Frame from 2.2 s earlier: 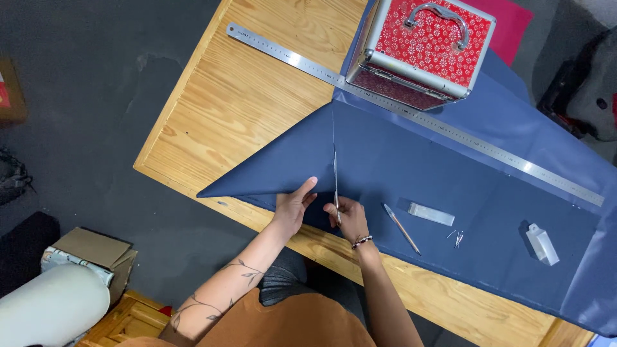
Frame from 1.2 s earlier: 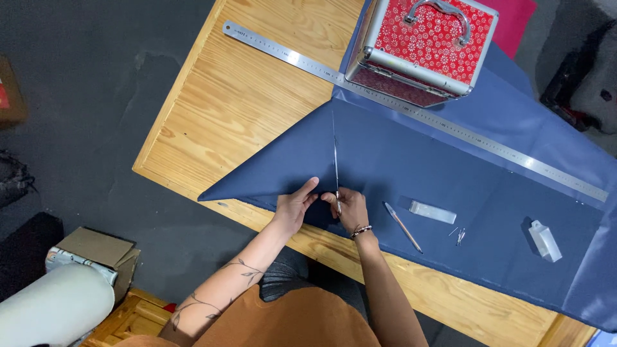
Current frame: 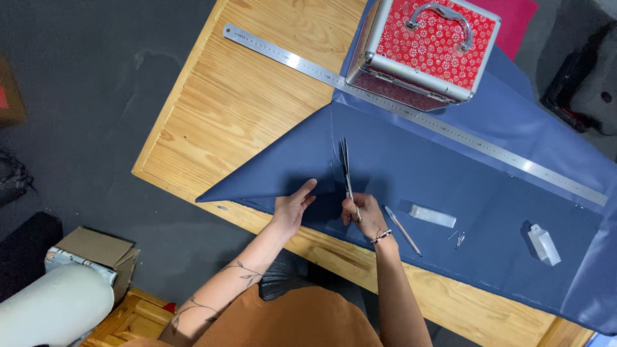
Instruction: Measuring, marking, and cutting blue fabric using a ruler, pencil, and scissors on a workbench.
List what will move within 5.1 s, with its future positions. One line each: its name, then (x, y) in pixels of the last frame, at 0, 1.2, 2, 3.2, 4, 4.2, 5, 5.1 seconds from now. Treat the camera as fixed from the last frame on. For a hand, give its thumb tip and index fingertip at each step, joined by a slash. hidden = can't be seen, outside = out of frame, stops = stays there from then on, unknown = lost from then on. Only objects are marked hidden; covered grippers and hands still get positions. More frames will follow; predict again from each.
metal scissors: (348, 181) (337, 165) stops
right hand: (338, 200)/(344, 219) (322, 179)/(335, 197) (321, 177)/(333, 196) (321, 176)/(335, 194) (319, 176)/(332, 193) (319, 175)/(333, 193) (323, 179)/(335, 198) (324, 178)/(336, 197)

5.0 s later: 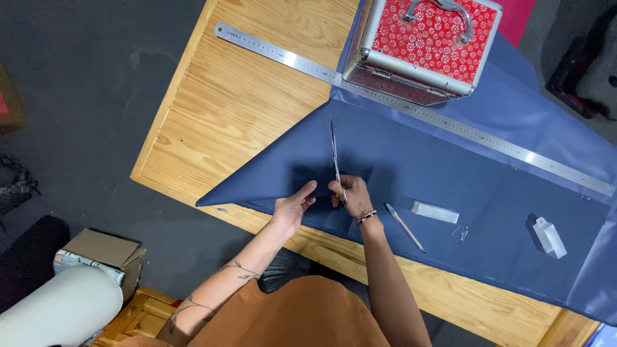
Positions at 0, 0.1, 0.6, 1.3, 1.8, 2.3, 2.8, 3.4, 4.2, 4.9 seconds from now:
metal scissors: (336, 164) (337, 162) (338, 164) (337, 157) (336, 157) (354, 160) (342, 184) (336, 176) (342, 163) (349, 109)
left hand: (318, 186)/(309, 182) (318, 185)/(310, 182) (319, 185)/(309, 182) (320, 185)/(310, 181) (320, 185)/(310, 180) (315, 182)/(306, 178) (281, 127)/(271, 102) (284, 123)/(269, 89) (307, 99)/(307, 92) (320, 100)/(322, 92)
right hand: (323, 180)/(336, 198) (324, 179)/(337, 197) (329, 178)/(341, 196) (322, 172)/(339, 188) (321, 170)/(337, 187) (337, 174)/(347, 194) (341, 206)/(353, 209) (338, 125)/(346, 127) (363, 178)/(365, 170) (365, 132)/(386, 119)

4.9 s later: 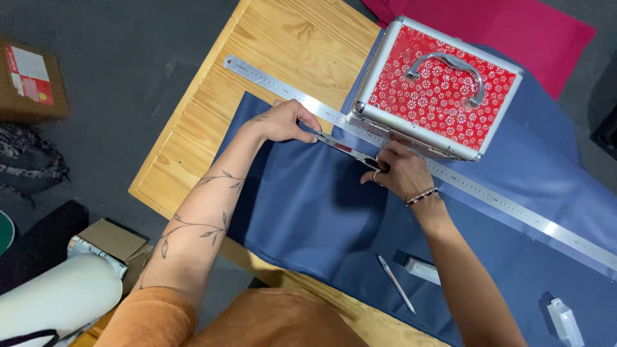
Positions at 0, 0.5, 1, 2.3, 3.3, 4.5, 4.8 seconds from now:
metal scissors: (349, 151) (349, 150) (348, 151) (336, 213) (322, 257) stops
left hand: (316, 141)/(320, 132) (316, 142)/(319, 132) (315, 142)/(318, 132) (287, 132)/(295, 113) (263, 201)/(269, 194) (311, 190)/(306, 188) (439, 276)/(438, 272)
right hand: (363, 177)/(387, 167) (361, 175)/(386, 164) (359, 180)/(384, 167) (339, 231)/(355, 230) (338, 180)/(348, 185) (358, 261)/(362, 264) (514, 330)/(518, 328)

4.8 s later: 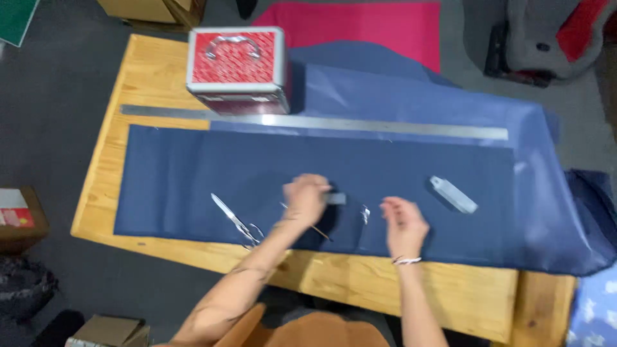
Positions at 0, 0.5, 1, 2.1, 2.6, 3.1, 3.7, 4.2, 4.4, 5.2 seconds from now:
clear rectangular pin box: (333, 199) (333, 199) (333, 199) (333, 199) (333, 199) (333, 199) (333, 199) (333, 199) (330, 201) (291, 203)
left hand: (327, 195)/(325, 192) (587, 217)/(593, 219) (587, 208)/(572, 195) (331, 262)/(335, 262) (246, 238)/(253, 238) (224, 238)/(230, 238) (225, 243)/(232, 240) (264, 237)/(269, 232) (311, 218)/(316, 198) (281, 217)/(283, 198)
right hand: (386, 205)/(387, 201) (606, 229)/outside (586, 269)/(592, 266) (360, 222)/(371, 215) (357, 218)/(367, 208) (359, 213)/(370, 218) (355, 212)/(360, 213) (359, 220)/(366, 215) (360, 210)/(365, 205) (343, 211)/(357, 208)

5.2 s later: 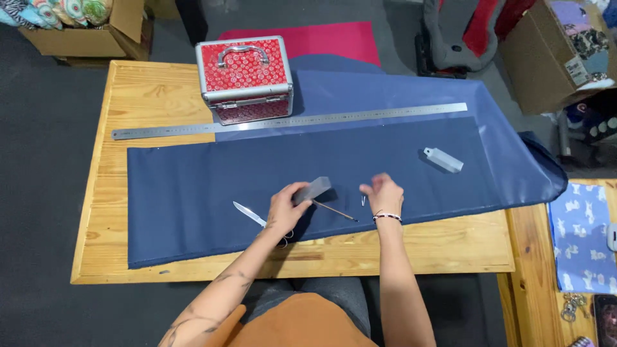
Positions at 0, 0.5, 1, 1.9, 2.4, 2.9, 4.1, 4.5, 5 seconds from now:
metal scissors: (260, 222) (260, 222) (260, 222) (260, 222) (260, 222) (308, 201) (577, 247) stops
slim pen with clear cap: (331, 209) (331, 209) (331, 209) (331, 209) (331, 209) (331, 209) (562, 242) (520, 212) (467, 175)
clear rectangular pin box: (312, 190) (285, 214) (284, 215) (239, 217) (242, 207) (254, 203) (590, 253) (590, 251) (613, 251)
bunch of sewing pins: (363, 200) (328, 195) hidden hidden hidden hidden hidden hidden hidden
left hand: (310, 202)/(309, 183) (284, 228)/(282, 209) (282, 229)/(280, 210) (247, 233)/(238, 217) (252, 221)/(241, 206) (261, 220)/(250, 206) (536, 261)/(542, 244) (538, 253)/(551, 245) (420, 225)/(426, 215)
right hand: (359, 188)/(370, 183) (327, 199)/(326, 194) (335, 196)/(334, 186) (274, 178)/(273, 172) (267, 200)/(267, 191) (307, 219)/(309, 208) (563, 257)/(570, 256) outside/(616, 265) (547, 204)/(535, 198)

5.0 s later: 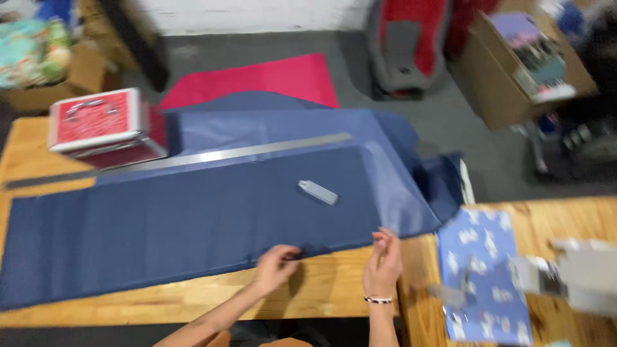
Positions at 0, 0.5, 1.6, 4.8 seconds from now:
slim pen with clear cap: (345, 208) (284, 171) (261, 166) outside
long steel ruler: (188, 160) (188, 160) (195, 171) hidden
left hand: (291, 264)/(298, 253) (153, 302)/(151, 297) (161, 247)/(167, 243) unknown
right hand: (385, 241)/(379, 234) (291, 180)/(292, 170) (267, 174)/(276, 160) outside

